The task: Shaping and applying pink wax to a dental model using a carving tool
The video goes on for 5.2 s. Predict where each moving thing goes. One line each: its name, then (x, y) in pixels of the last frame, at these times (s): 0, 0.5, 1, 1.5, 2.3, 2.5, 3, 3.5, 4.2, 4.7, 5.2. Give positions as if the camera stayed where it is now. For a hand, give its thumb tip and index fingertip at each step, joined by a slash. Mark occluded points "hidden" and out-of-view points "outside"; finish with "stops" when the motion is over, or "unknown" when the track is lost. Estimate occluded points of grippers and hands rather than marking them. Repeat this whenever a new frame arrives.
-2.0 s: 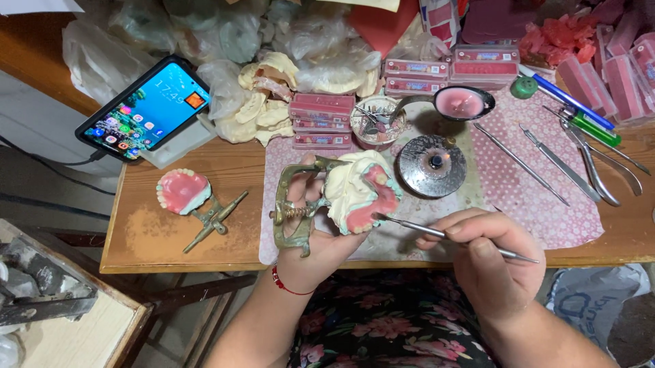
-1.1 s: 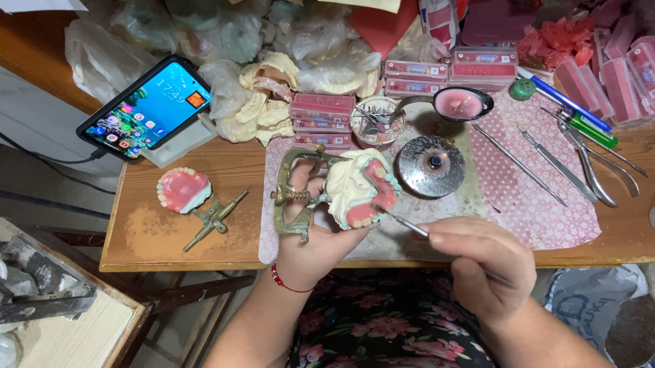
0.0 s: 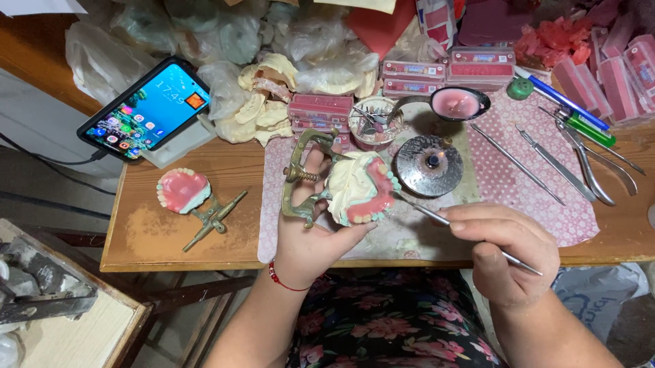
dental model on brass articulator frame: (343, 186) (343, 183) (350, 184) (359, 176) (353, 185) (355, 186) (353, 186) (349, 184) (351, 183) stops
short metal wax carving tool: (467, 233) (494, 169) (502, 173) (504, 176) (484, 237) (472, 238) (476, 241) (500, 174) (512, 168) (533, 133) (541, 130)
left hand: (369, 223)/(319, 154) (367, 224)/(321, 163) (366, 234)/(324, 176) (360, 224)/(316, 143) (362, 231)/(328, 154) (372, 231)/(331, 153) (363, 231)/(320, 151) (365, 226)/(325, 160) (368, 229)/(326, 152) stops
right hand: (485, 247)/(457, 231) (505, 166)/(494, 165) (514, 167)/(499, 167) (514, 169)/(500, 169) (495, 243)/(474, 233) (476, 242)/(455, 234) (480, 245)/(459, 240) (504, 169)/(489, 166) (519, 163)/(503, 158) (549, 128)/(527, 125) (556, 125)/(537, 122)

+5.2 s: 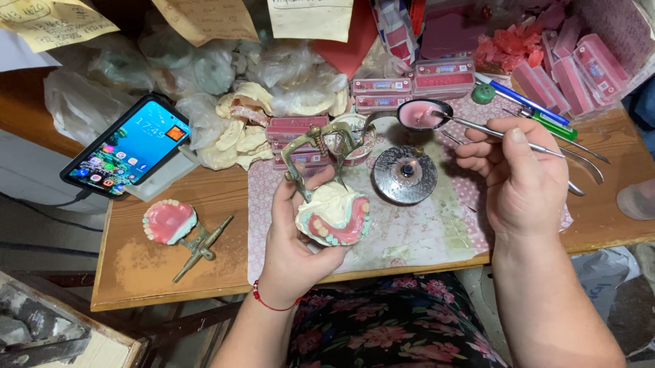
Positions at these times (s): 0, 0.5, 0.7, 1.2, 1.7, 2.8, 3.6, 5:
short metal wax carving tool: (498, 134) (492, 133) (488, 133) (492, 130) (495, 133) (486, 135) (470, 166) (437, 223)
right hand: (510, 129)/(494, 127) (502, 129)/(487, 125) (497, 130)/(483, 126) (507, 127)/(490, 121) (508, 129)/(494, 125) (497, 131)/(481, 127) (489, 160)/(471, 161) (451, 231)/(429, 223)

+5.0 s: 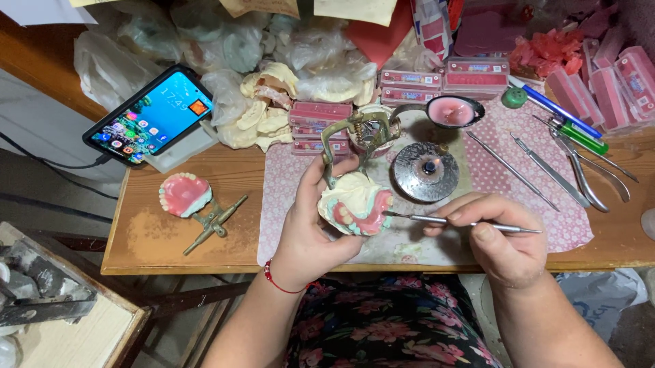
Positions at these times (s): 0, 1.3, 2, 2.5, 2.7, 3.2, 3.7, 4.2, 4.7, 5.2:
dental model on brass articulator frame: (355, 187) (358, 189) (358, 189) (356, 189) (356, 188) (357, 188) (356, 188) (353, 188) (342, 191) (338, 192)
short metal wax carving tool: (463, 222) (450, 229) (450, 229) (458, 229) (451, 233) (442, 238) (446, 243) (451, 247) (491, 176) (498, 177)
left hand: (364, 231)/(326, 154) (364, 236)/(332, 156) (361, 235)/(334, 156) (362, 236)/(331, 157) (361, 236)/(331, 158) (362, 235)/(330, 158) (365, 230)/(328, 164) (370, 230)/(329, 159) (366, 233)/(343, 178) (357, 240)/(324, 189)
right hand: (477, 231)/(453, 221) (459, 242)/(434, 228) (450, 239)/(428, 226) (462, 240)/(439, 226) (456, 246)/(432, 231) (447, 252)/(423, 236) (451, 260)/(428, 240) (464, 263)/(435, 247) (505, 167)/(489, 169) (509, 167)/(493, 169)

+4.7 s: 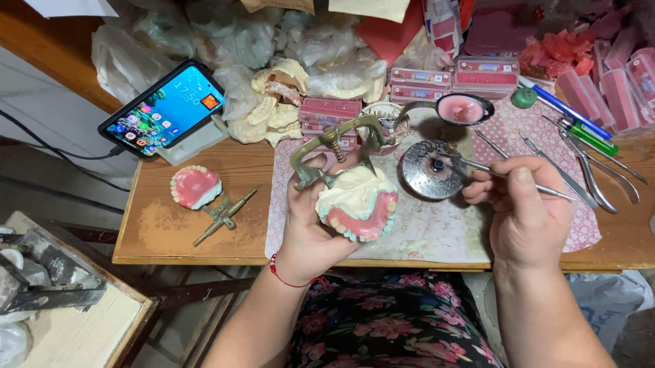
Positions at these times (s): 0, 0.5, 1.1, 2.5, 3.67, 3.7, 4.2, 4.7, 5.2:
dental model on brass articulator frame: (352, 187) (348, 189) (340, 186) (342, 206) (341, 200) (341, 200) (344, 203) stops
short metal wax carving tool: (501, 176) (508, 177) (510, 179) (467, 243) (506, 174) (506, 173) (508, 181) (437, 242) (440, 235)
left hand: (375, 230)/(353, 174) (365, 237)/(334, 185) (361, 248)/(315, 157) (364, 259)/(319, 188) (350, 252)/(325, 172) (350, 250)/(325, 172) (349, 256)/(336, 174) stops
right hand: (516, 167)/(500, 169) (520, 167)/(504, 169) (525, 168)/(505, 171) (482, 252)/(454, 240) (510, 165)/(500, 164) (511, 165)/(500, 165) (517, 172)/(504, 174) (445, 255)/(424, 240) (451, 248)/(432, 237)

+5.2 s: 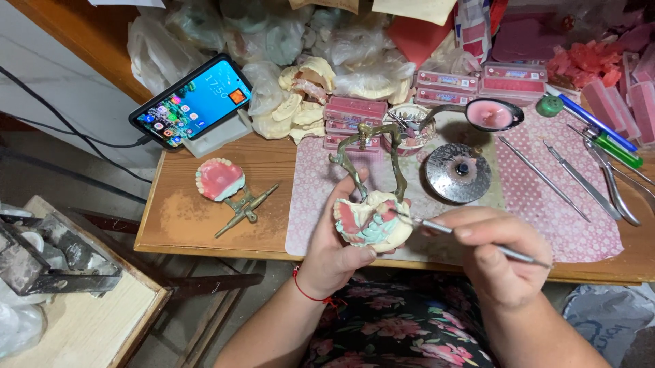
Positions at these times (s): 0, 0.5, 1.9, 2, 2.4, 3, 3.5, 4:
dental model on brass articulator frame: (372, 203) (372, 204) (372, 204) (375, 203) (379, 205) (387, 209) (385, 207) (383, 205)
short metal wax carving tool: (469, 238) (465, 233) (476, 265) (494, 261) (577, 161) (501, 231) (508, 229) (508, 232)
left hand: (372, 256)/(362, 175) (376, 256)/(364, 175) (379, 254)/(358, 177) (381, 255)/(356, 180) (400, 255)/(360, 192) (405, 258)/(372, 194) (404, 256)/(369, 192) (402, 257)/(363, 194)
right hand: (481, 252)/(460, 240) (479, 244)/(458, 230) (484, 284)/(458, 254) (499, 275)/(475, 249) (573, 156)/(568, 150) (510, 233)/(486, 226) (522, 227)/(500, 225) (522, 236)/(499, 228)

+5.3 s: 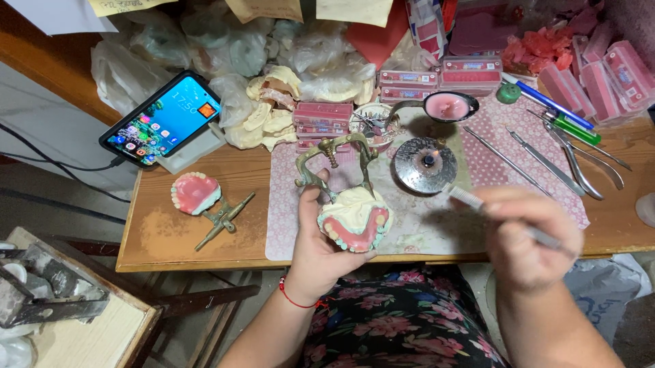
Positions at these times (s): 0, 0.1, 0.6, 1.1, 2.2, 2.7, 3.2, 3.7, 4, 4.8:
dental model on brass articulator frame: (350, 201) (349, 201) (344, 196) (343, 199) (336, 204) (333, 201) stops
short metal wax carving tool: (507, 219) (534, 172) (551, 152) (493, 190) (498, 189) stops
long double-ended metal spatula: (509, 163) (509, 163) (509, 163) (509, 163) (554, 177) (448, 215) (446, 218) (446, 220) (444, 220) (437, 224)
left hand: (371, 253)/(324, 188) (371, 253)/(325, 189) (362, 249)/(320, 180) (352, 251)/(327, 183) (339, 250)/(327, 176) (333, 245)/(328, 174) (330, 244)/(326, 173) (331, 243)/(327, 173) (333, 243)/(327, 172) (337, 243)/(324, 172)
right hand: (507, 228)/(494, 212) (535, 170)/(524, 158) (544, 160)/(535, 145) (485, 192)/(478, 184) (516, 189)/(520, 184) (385, 212)/(407, 210) (377, 214)/(400, 211) (383, 216)/(404, 214) (383, 219)/(403, 215) (376, 223)/(397, 217)

